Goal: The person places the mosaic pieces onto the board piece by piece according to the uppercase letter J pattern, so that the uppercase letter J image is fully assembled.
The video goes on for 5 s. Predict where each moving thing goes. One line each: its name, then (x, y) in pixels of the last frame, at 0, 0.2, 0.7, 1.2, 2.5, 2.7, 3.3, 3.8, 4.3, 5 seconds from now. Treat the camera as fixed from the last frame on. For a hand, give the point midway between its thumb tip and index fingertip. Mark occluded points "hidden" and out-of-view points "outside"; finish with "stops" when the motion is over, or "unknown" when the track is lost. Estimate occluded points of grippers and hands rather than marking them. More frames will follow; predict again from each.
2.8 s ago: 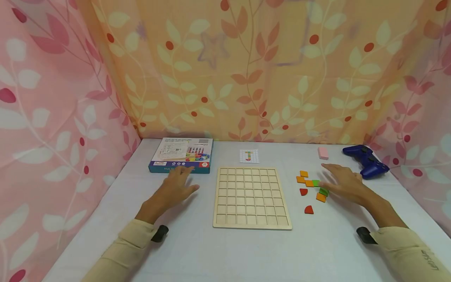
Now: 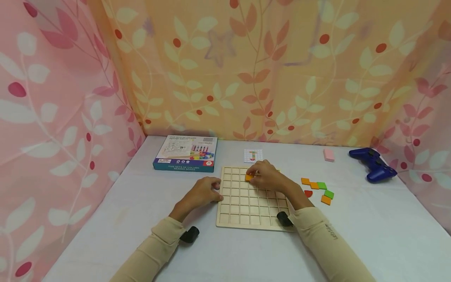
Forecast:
orange square tile: (305, 181) (305, 181) (305, 181) (305, 181) (305, 181) (304, 181) (305, 181) (293, 178) (279, 175) (264, 178)
right hand: (248, 179) (244, 180) (242, 179) (250, 178) (300, 180) (303, 181) (305, 183) (292, 180) (278, 176) (262, 179)

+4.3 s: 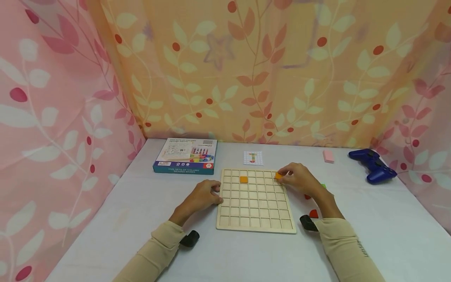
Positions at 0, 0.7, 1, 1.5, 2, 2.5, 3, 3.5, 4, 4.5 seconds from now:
orange square tile: (278, 176) (263, 180) stops
right hand: (278, 178) (262, 180) (262, 181) (261, 181) (267, 177) (292, 176) (315, 184) (321, 189) (323, 191) (314, 188)

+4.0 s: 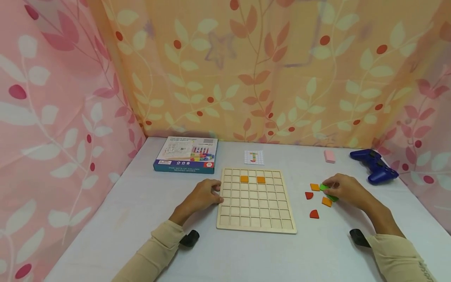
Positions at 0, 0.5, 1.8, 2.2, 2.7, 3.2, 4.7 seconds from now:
green square tile: (323, 187) (316, 184) (258, 178) (252, 178) stops
right hand: (324, 191) (315, 188) (257, 179) (251, 180) (251, 181) (254, 179) (313, 186)

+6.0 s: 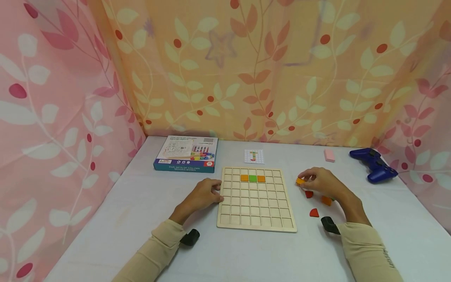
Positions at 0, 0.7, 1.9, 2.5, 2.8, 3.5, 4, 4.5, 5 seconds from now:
orange square tile: (300, 181) (273, 181) (253, 185) stops
right hand: (299, 183) (273, 184) (253, 187) (254, 187) (267, 184) (310, 191) (329, 196) (337, 199) (333, 199)

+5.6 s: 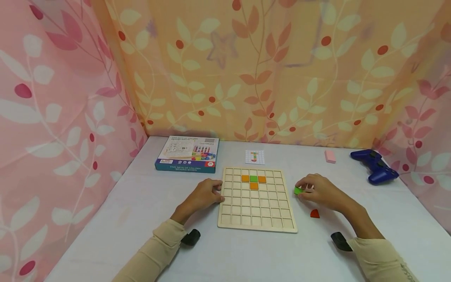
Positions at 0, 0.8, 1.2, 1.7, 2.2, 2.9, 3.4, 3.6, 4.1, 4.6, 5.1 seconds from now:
green square tile: (298, 190) (262, 191) (255, 192) stops
orange square tile: (328, 202) (328, 202) (328, 202) (328, 202) (328, 202) (329, 201) (329, 201) (329, 201) (329, 202) (309, 196) (279, 196)
right hand: (296, 194) (260, 194) (253, 195) (253, 197) (268, 193) (310, 199) (326, 204) (328, 204) (328, 205) (308, 199) (278, 199)

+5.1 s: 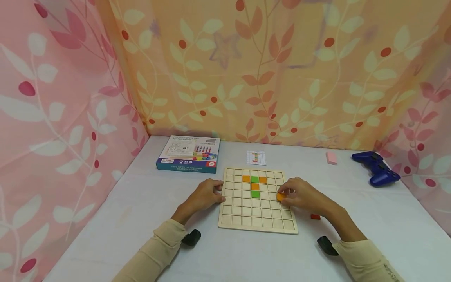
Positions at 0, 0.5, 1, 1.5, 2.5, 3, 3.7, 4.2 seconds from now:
orange square tile: (280, 197) (262, 198) (255, 202) stops
red quarter-circle tile: (311, 196) (311, 196) (311, 196) (311, 196) (311, 196) (311, 196) (310, 195) (297, 193)
right hand: (279, 200) (260, 201) (254, 205) (256, 205) (298, 189) (310, 197) (308, 199) (295, 197)

